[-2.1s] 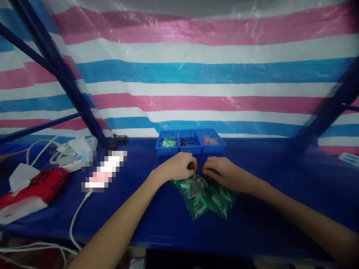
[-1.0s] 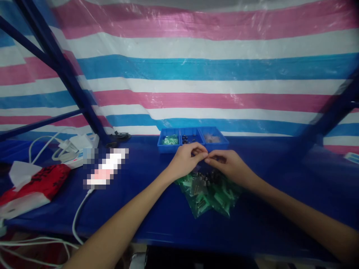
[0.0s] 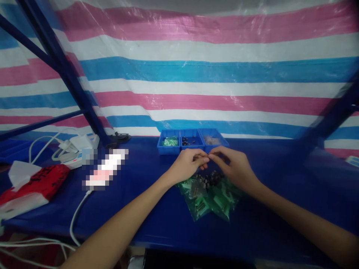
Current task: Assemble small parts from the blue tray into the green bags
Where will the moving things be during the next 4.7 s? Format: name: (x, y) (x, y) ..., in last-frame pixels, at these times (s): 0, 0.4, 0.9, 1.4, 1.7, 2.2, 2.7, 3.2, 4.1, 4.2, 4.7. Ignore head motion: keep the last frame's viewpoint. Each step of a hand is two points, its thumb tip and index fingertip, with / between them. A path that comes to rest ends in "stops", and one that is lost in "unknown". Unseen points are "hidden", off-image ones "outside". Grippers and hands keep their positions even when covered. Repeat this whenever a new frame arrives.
small clear plastic bag: hidden hidden hidden (193, 168) (193, 168) (193, 168) (194, 168) (192, 161) (201, 152) stops
left hand: (209, 159)/(211, 162) (206, 156)/(206, 165) (204, 152)/(202, 161) (181, 146)/(184, 145) (181, 146)/(185, 145) (182, 146)/(185, 144) (193, 165)/(191, 162) (194, 157)/(195, 154) (197, 154)/(198, 155) (198, 155)/(199, 154) (198, 155)/(203, 152)
right hand: (210, 155)/(209, 157) (212, 157)/(206, 156) (207, 157)/(206, 159) (211, 146)/(204, 144) (212, 151)/(202, 145) (212, 152)/(203, 145) (202, 171)/(196, 169) (200, 172)/(195, 165) (208, 155)/(204, 149) stops

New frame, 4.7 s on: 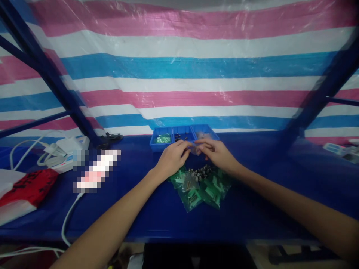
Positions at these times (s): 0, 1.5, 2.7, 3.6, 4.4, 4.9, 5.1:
left hand: (189, 150)/(194, 147) (188, 156)/(192, 155) (194, 157)/(192, 156) (194, 154)/(194, 150) (194, 152)/(192, 157) (193, 152)/(196, 151) (193, 153)/(195, 152)
right hand: (199, 148)/(194, 144) (198, 158)/(197, 160) (197, 151)/(193, 152) (195, 152)/(195, 155) (196, 154)/(195, 157) (197, 151)/(197, 156) (197, 151)/(197, 155)

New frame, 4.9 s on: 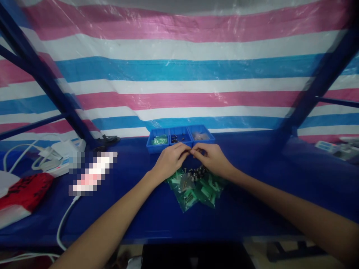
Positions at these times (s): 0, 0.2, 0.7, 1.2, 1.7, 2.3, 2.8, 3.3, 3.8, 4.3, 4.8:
left hand: (189, 153)/(192, 152) (189, 154)/(191, 153) (191, 156)/(187, 156) (190, 156)/(187, 155) (188, 153)/(189, 150) (175, 142)/(178, 138) (183, 157)/(182, 160) (183, 156)/(185, 156) (190, 156)/(188, 156) (187, 153)/(189, 155) (190, 157)/(187, 158)
right hand: (192, 152)/(193, 156) (193, 152)/(193, 155) (194, 153)/(190, 156) (192, 154)/(190, 157) (192, 152)/(192, 153) (189, 168)/(186, 170) (186, 169)/(184, 171) (192, 158)/(190, 161) (194, 154)/(192, 157) (192, 155)/(192, 160) (190, 155)/(193, 157)

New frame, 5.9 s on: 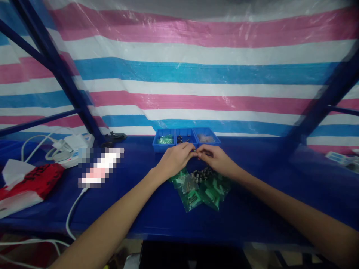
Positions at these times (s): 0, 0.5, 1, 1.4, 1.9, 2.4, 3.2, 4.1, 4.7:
small bag of green parts: (177, 168) (177, 168) (177, 168) (177, 168) (177, 168) (177, 168) (177, 154) (191, 148) (195, 145)
left hand: (196, 153)/(194, 153) (197, 150)/(192, 160) (195, 154)/(197, 151) (194, 152)/(195, 151) (195, 151)/(195, 156) (176, 146)/(177, 146) (179, 150)/(174, 149) (188, 140)/(192, 142) (194, 154)/(195, 135)
right hand: (197, 154)/(197, 157) (197, 155)/(196, 153) (197, 153)/(198, 153) (197, 155)/(197, 155) (199, 154)/(197, 156) (187, 138)/(188, 137) (186, 169)/(181, 163) (195, 154)/(190, 149) (199, 147)/(201, 156)

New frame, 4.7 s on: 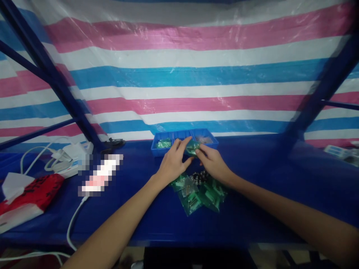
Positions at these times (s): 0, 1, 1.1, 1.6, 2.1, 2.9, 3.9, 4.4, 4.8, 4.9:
small bag of green parts: (192, 148) (194, 153) (195, 152) (167, 137) (166, 141) (164, 143) stops
left hand: (192, 157)/(192, 137) (199, 162)/(197, 145) (195, 159)/(197, 145) (168, 137)/(164, 128) (167, 143)/(167, 142) (182, 149)/(182, 147) (185, 159)/(187, 160) (194, 159)/(189, 160) (190, 156)/(188, 158) (190, 156)/(188, 158)
right hand: (196, 150)/(199, 158) (198, 148)/(199, 146) (199, 146)/(199, 146) (193, 155)/(189, 153) (192, 172)/(192, 175) (193, 171)/(193, 175) (194, 164)/(194, 169) (194, 154)/(194, 156) (194, 156)/(191, 155) (194, 156)/(191, 156)

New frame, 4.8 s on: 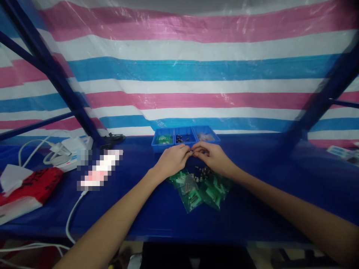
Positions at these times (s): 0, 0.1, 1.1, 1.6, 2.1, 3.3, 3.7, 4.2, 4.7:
left hand: (191, 153)/(189, 155) (191, 153)/(189, 155) (192, 154)/(189, 157) (194, 156)/(188, 161) (196, 157)/(187, 158) (176, 142)/(179, 137) (174, 144)/(178, 143) (174, 143)/(181, 140) (186, 151)/(191, 149)
right hand: (195, 153)/(191, 152) (195, 153)/(191, 153) (194, 152)/(194, 155) (195, 152)/(193, 153) (196, 153)/(192, 154) (187, 137)/(183, 135) (207, 150)/(197, 144) (200, 157)/(194, 156) (197, 168)/(197, 169)

